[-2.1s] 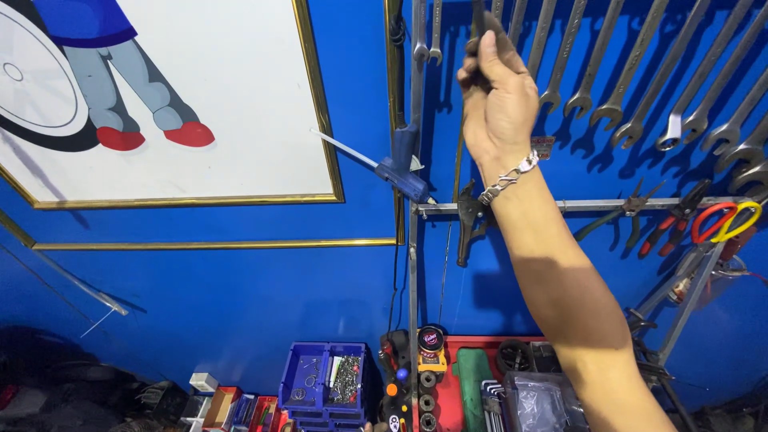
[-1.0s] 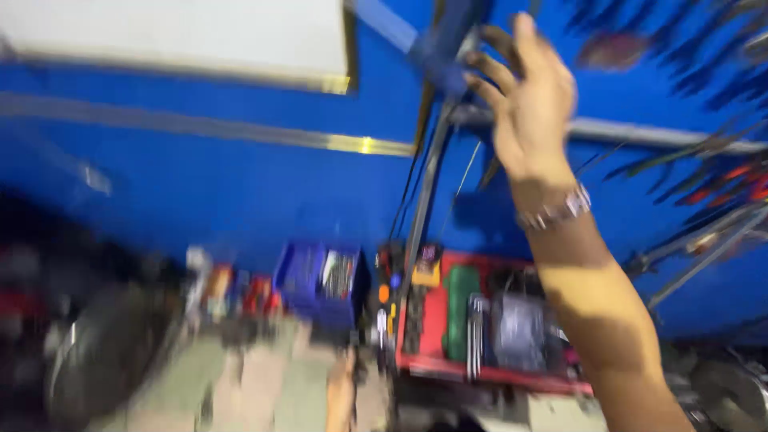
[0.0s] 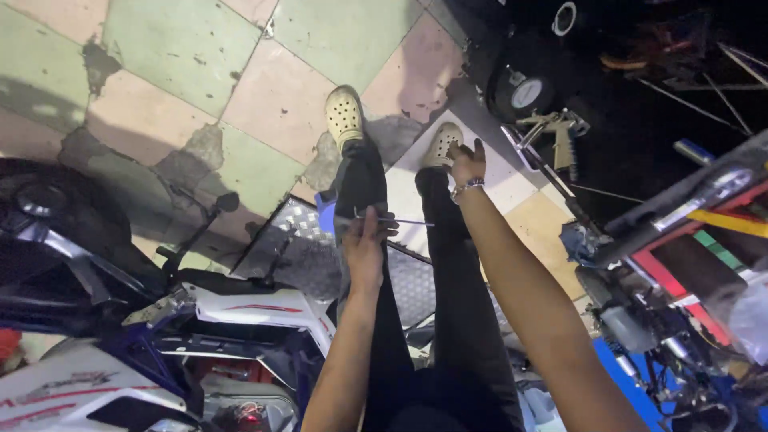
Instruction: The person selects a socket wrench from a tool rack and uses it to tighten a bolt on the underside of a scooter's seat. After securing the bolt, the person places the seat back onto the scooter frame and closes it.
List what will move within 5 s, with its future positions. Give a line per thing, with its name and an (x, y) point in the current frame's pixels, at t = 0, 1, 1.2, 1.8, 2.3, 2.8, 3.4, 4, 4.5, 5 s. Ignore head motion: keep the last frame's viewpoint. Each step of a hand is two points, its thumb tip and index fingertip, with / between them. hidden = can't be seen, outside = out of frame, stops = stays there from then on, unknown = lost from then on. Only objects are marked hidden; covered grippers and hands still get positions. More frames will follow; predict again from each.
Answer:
long thin hex key: (394, 221) (474, 328) (530, 362) outside outside outside hidden hidden hidden hidden
hex key set in blue holder: outside outside outside outside outside outside outside outside (583, 420) (466, 86)
left hand: (371, 208)/(384, 213) (461, 294)/(469, 287) (527, 336)/(529, 329) outside outside outside outside outside outside (480, 83)/(476, 81)
right hand: (448, 141)/(474, 140) (670, 304)/(707, 306) (735, 235)/outside (742, 333)/outside outside outside outside outside (572, 394)/(560, 377) (485, 269)/(485, 260)

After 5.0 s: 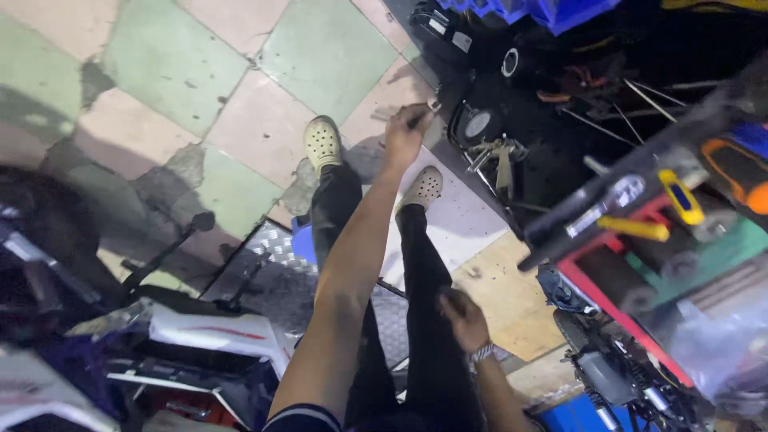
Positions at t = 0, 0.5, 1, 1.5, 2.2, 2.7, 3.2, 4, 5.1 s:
hex key set in blue holder: (422, 115) (454, 84) hidden hidden hidden hidden hidden hidden hidden
left hand: (434, 113)/(432, 112) (459, 101)/(464, 92) (401, 139)/(403, 139) (169, 411)/(181, 396) outside outside outside outside outside
right hand: (440, 296)/(443, 288) (432, 290)/(431, 284) (429, 287)/(429, 278) (188, 305)/(195, 286) outside outside outside outside outside

